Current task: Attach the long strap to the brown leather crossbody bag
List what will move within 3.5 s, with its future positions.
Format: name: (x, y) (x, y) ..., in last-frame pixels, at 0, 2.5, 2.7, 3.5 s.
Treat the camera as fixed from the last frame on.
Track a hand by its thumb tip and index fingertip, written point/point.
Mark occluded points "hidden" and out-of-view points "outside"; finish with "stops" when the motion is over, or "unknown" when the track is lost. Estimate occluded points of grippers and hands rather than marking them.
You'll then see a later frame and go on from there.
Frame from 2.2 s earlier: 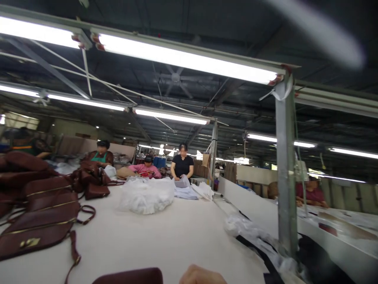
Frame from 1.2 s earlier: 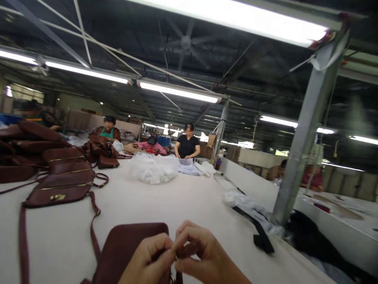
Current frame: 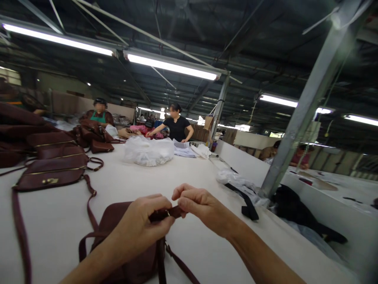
long brown leather strap: (167, 221) (158, 210) (143, 219) (152, 227)
left hand: (170, 219)/(173, 226) (119, 200)/(123, 200) (139, 206)/(141, 206) (133, 246)/(143, 231)

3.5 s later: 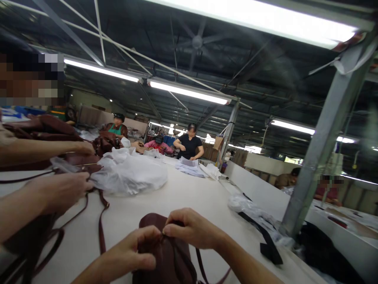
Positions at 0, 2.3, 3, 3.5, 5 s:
brown leather crossbody bag: (164, 256) (164, 256) outside outside outside
long brown leather strap: (171, 249) (200, 217) outside outside outside
left hand: (153, 268)/(162, 253) (123, 274)/(138, 244) outside outside outside
right hand: (164, 233)/(166, 239) (214, 196)/(218, 206) (198, 268)/(196, 277) outside outside

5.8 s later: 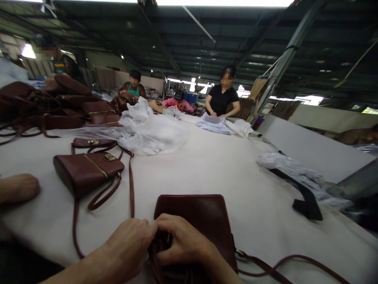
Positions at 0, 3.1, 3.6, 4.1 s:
brown leather crossbody bag: (195, 235) hidden (159, 181) (158, 177)
long brown leather strap: (272, 268) (226, 199) (261, 213) (212, 198)
right hand: (155, 266)/(150, 244) (219, 215)/(210, 199) (199, 203)/(195, 197) (209, 207)/(208, 197)

